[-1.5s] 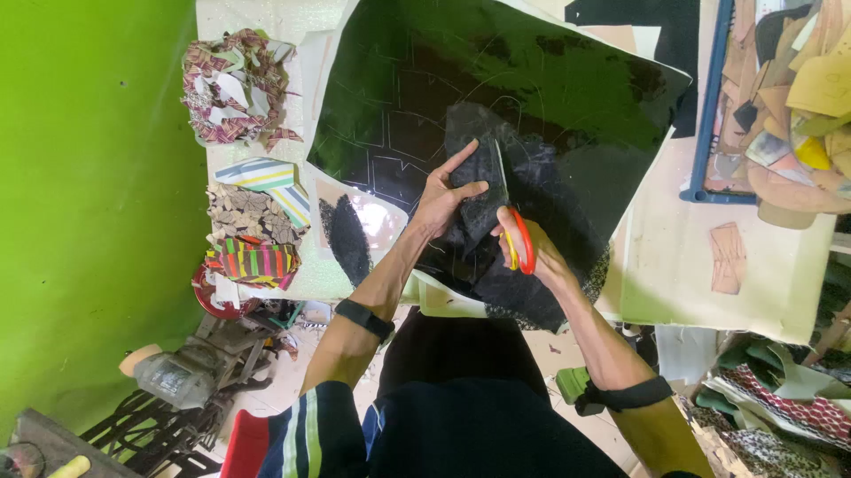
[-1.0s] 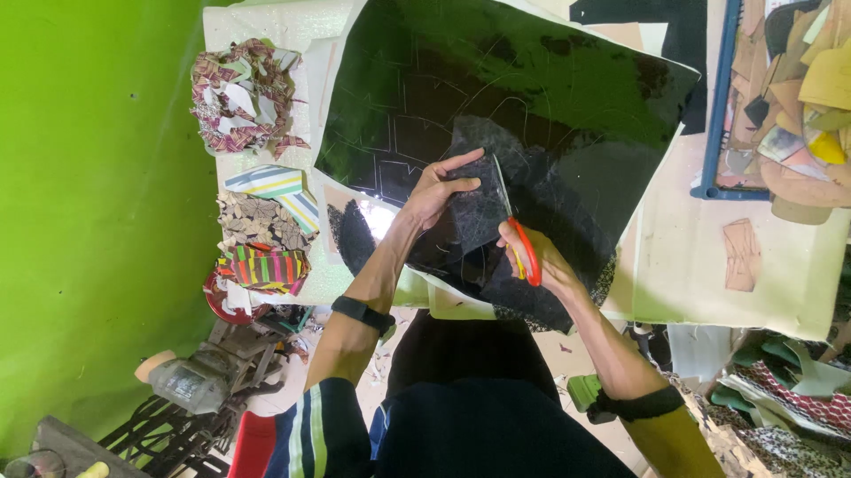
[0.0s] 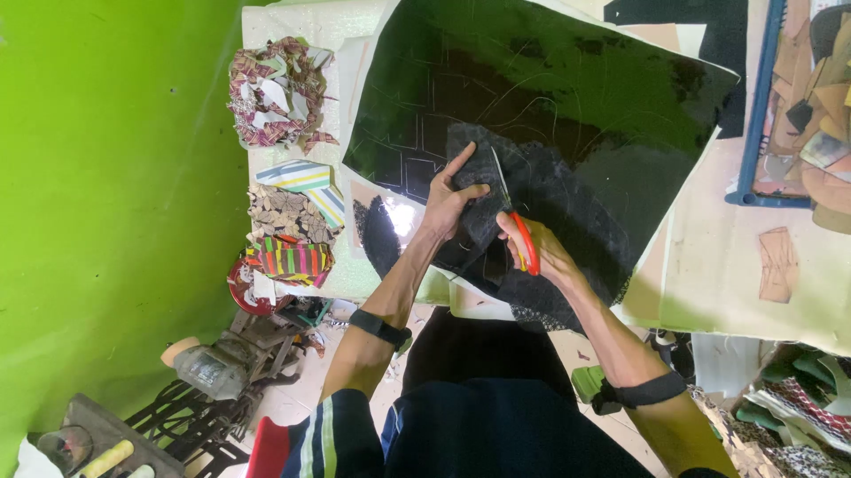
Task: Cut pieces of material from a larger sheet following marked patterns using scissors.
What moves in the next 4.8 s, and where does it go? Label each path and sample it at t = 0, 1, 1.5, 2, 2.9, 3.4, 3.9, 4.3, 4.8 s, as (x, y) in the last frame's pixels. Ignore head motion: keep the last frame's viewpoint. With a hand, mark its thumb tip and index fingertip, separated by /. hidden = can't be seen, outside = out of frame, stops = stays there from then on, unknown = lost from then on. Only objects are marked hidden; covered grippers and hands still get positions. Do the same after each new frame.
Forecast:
scissors with orange and yellow handles: (513, 216) (498, 214) (493, 211) (485, 202) (545, 202) (595, 183) (645, 181) (691, 185) (647, 224)
large dark grey fabric sheet: (558, 219) (556, 222) (551, 223) (546, 224) (571, 246) (631, 208) stops
leaf-shaped dark fabric piece: (479, 193) (465, 199) (456, 199) (453, 199) (462, 193) (519, 224) (545, 227) (550, 217) (529, 236)
left hand: (487, 193)/(476, 145) (472, 192)/(466, 145) (467, 198)/(456, 142) (463, 204)/(454, 146) (467, 200)/(430, 115) (527, 244)/(523, 138) (507, 263)/(534, 187) (484, 230)/(505, 182) (529, 284)/(534, 258)
right hand: (502, 214)/(505, 241) (489, 214)/(492, 244) (483, 211)/(493, 243) (483, 197)/(480, 224) (526, 234)/(568, 202) (548, 214)/(571, 203) (593, 202)/(622, 198) (634, 195)/(663, 199) (603, 236)/(626, 235)

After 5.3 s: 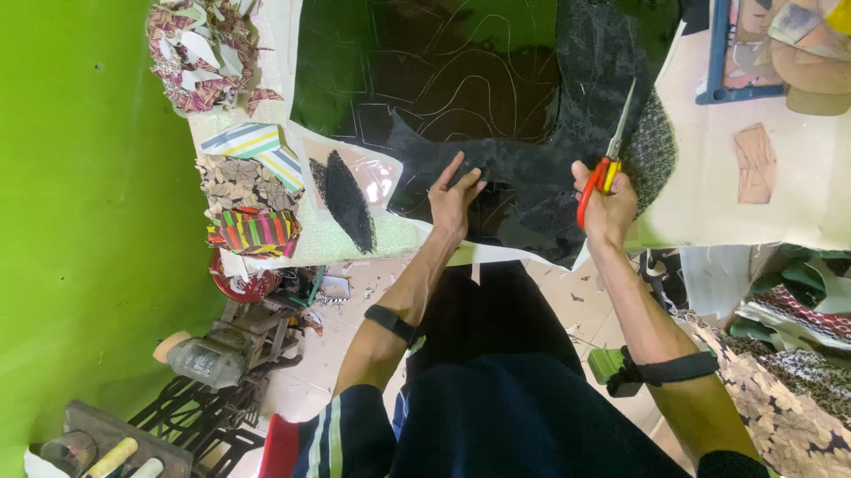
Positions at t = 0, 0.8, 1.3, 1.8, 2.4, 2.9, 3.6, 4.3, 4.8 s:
scissors with orange and yellow handles: (609, 162) (483, 213) (475, 198) (474, 198) (468, 199) (458, 207) (455, 204) stops
leaf-shaped dark fabric piece: (481, 162) (444, 146) (434, 142) (431, 139) (430, 140) (420, 147) (412, 149) (412, 152) (410, 167)
left hand: (475, 173)/(464, 152) (444, 168)/(432, 143) (432, 168)/(430, 141) (438, 165)/(429, 137) (439, 168)/(424, 137) (426, 166)/(413, 134) (425, 168)/(411, 131) (422, 166)/(410, 131) (424, 181)/(405, 127)
right hand: (575, 169)/(592, 177) (472, 213)/(486, 241) (462, 200)/(480, 230) (461, 200)/(479, 228) (453, 208)/(480, 231) (444, 219)/(470, 240) (440, 216)/(464, 235) (441, 211)/(465, 230) (440, 209)/(462, 227)

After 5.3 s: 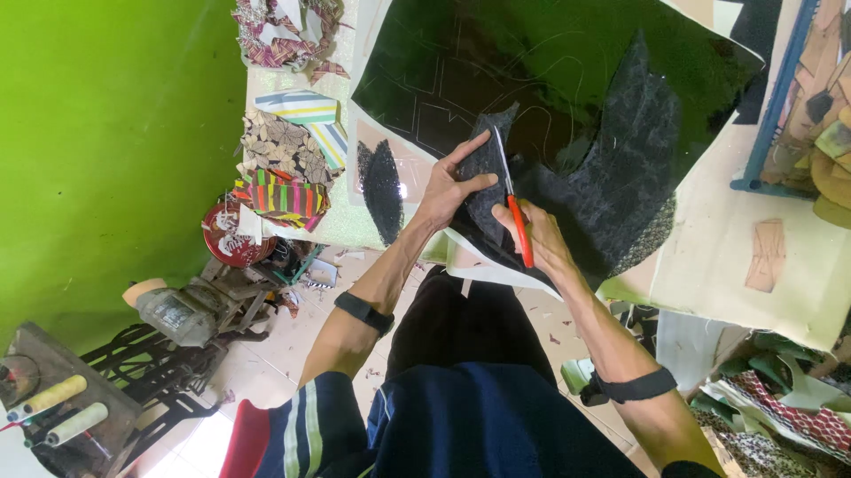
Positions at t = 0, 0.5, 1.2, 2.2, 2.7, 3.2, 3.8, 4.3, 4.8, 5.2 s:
scissors with orange and yellow handles: (512, 200) (513, 200) (513, 186) (608, 186) (629, 173) (643, 168) (591, 186) (643, 147) (670, 161) (628, 177)
leaf-shaped dark fabric piece: (484, 179) (481, 180) (478, 187) (521, 159) (567, 202) (551, 162) (536, 179) (549, 189) (560, 160) (534, 147)
left hand: (495, 184)/(492, 134) (491, 187)/(488, 130) (489, 196)/(491, 138) (505, 178)/(516, 170) (539, 205)/(548, 203) (549, 179)/(564, 152) (539, 154)/(546, 119) (557, 178)/(570, 125) (573, 235)/(574, 170) (536, 167)/(524, 116)
right hand: (496, 206)/(507, 225) (496, 210)/(508, 228) (497, 192)/(510, 216) (578, 206)/(611, 206) (595, 203)/(613, 191) (604, 176)/(604, 179) (547, 212)/(567, 207) (579, 172)/(609, 164) (606, 158)/(634, 159) (566, 189)/(589, 186)

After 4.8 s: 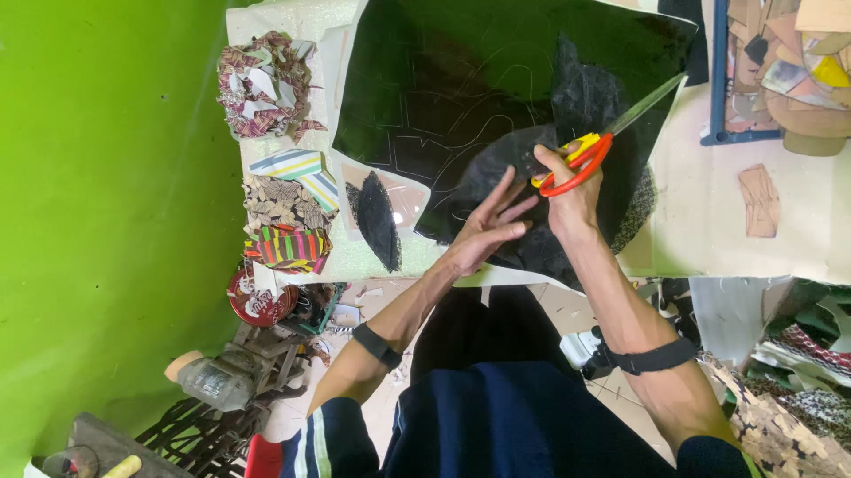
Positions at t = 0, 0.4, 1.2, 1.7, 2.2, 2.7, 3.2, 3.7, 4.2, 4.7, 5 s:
scissors with orange and yellow handles: (601, 139) (573, 163) (538, 185) (533, 183) (499, 230) (493, 225) (490, 228) (486, 235) (489, 230) stops
leaf-shaped dark fabric piece: (503, 162) (479, 155) (467, 188) (462, 185) (437, 145) (436, 159) (437, 166) (432, 168) (442, 178) stops
small dark triangular fabric scrap: hidden (399, 124) (389, 112) (383, 113) (366, 104) (358, 102) (362, 105) (352, 106) (357, 114) (367, 117) (366, 116)
left hand: (523, 228)/(514, 169) (484, 174)/(462, 131) (480, 236)/(479, 214) (483, 211)/(480, 188) (456, 164)/(449, 135) (468, 188)/(458, 157) (469, 198)/(459, 166) (462, 194)/(453, 166) (468, 203)/(459, 172) stops
right hand: (542, 151)/(569, 146) (518, 187)/(541, 180) (502, 210)/(523, 204) (502, 212)/(520, 201) (489, 236)/(495, 248) (482, 226)/(493, 254) (479, 231)/(501, 258) (471, 238)/(493, 264) (475, 234)/(496, 261) stops

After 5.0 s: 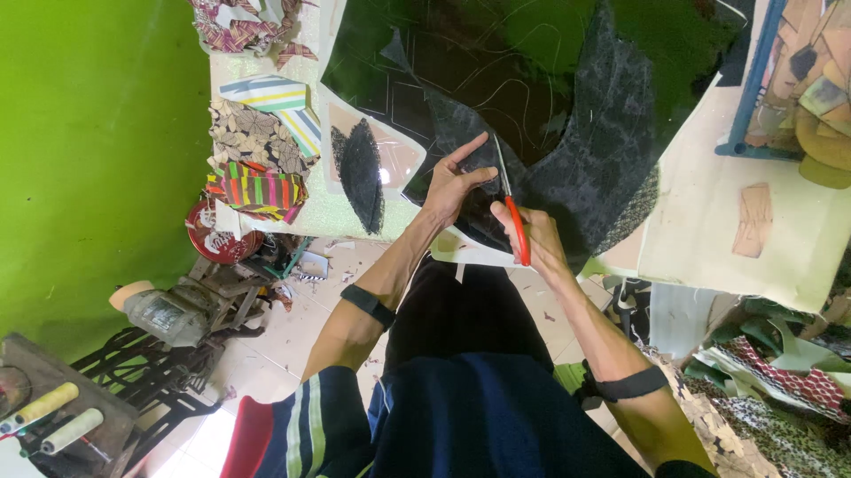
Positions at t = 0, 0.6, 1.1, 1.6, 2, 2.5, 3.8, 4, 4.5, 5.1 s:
scissors with orange and yellow handles: (509, 200) (513, 195) (514, 201) (511, 202) (510, 196) (508, 196) (521, 191) (522, 191) (521, 194) (528, 184)
leaf-shaped dark fabric piece: (465, 139) (471, 147) (464, 154) (473, 165) (480, 184) (478, 193) (455, 141) (458, 130) (471, 124) (466, 119)
small dark triangular fabric scrap: (395, 52) (409, 58) (412, 56) (456, 67) (495, 81) (497, 86) (509, 98) stops
left hand: (492, 174)/(489, 135) (497, 187)/(494, 144) (484, 176)/(480, 141) (482, 175)/(481, 147) (484, 189)/(484, 156) (487, 195)/(489, 154) (416, 140)/(386, 112) (430, 158)/(396, 132) (482, 173)/(486, 135) (478, 166)/(450, 103)
right hand: (496, 203)/(509, 233) (500, 196)/(511, 226) (503, 200)/(506, 227) (503, 203)/(501, 230) (503, 195)/(502, 226) (498, 197)/(505, 228) (509, 189)/(518, 224) (510, 193)/(516, 223) (509, 197)/(513, 226) (505, 193)/(510, 212)

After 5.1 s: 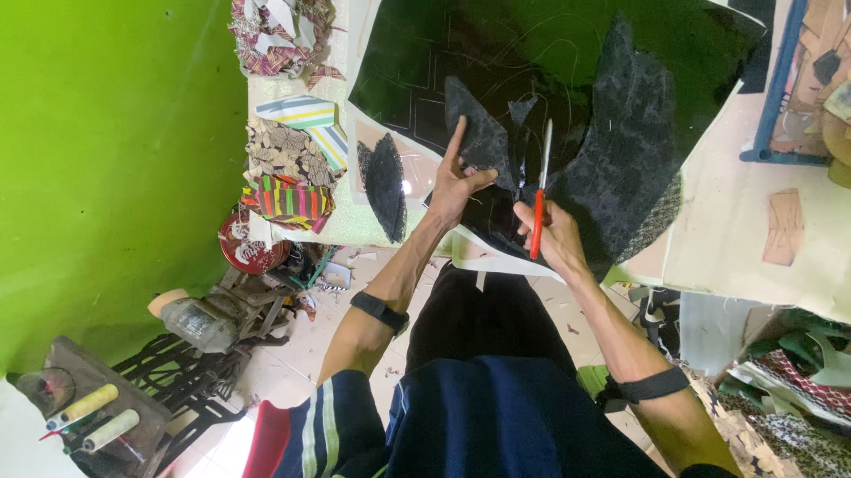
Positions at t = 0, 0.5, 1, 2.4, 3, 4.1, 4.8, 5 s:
scissors with orange and yellow handles: (541, 194) (539, 200) (579, 167) (516, 210) (516, 213) (518, 204) stops
leaf-shaped dark fabric piece: (480, 133) (474, 128) (497, 141) (457, 116) (454, 112) (472, 121) (482, 132) (481, 132)
left hand: (492, 177)/(465, 119) (493, 178)/(488, 139) (482, 190)/(464, 118) (490, 163)/(481, 121) (485, 160)/(476, 120) (503, 178)/(495, 134) stops
right hand: (519, 203)/(524, 222) (519, 210)/(523, 222) (529, 190)/(553, 188) (498, 222)/(517, 241) (498, 224)/(521, 246) (500, 212)/(515, 230) stops

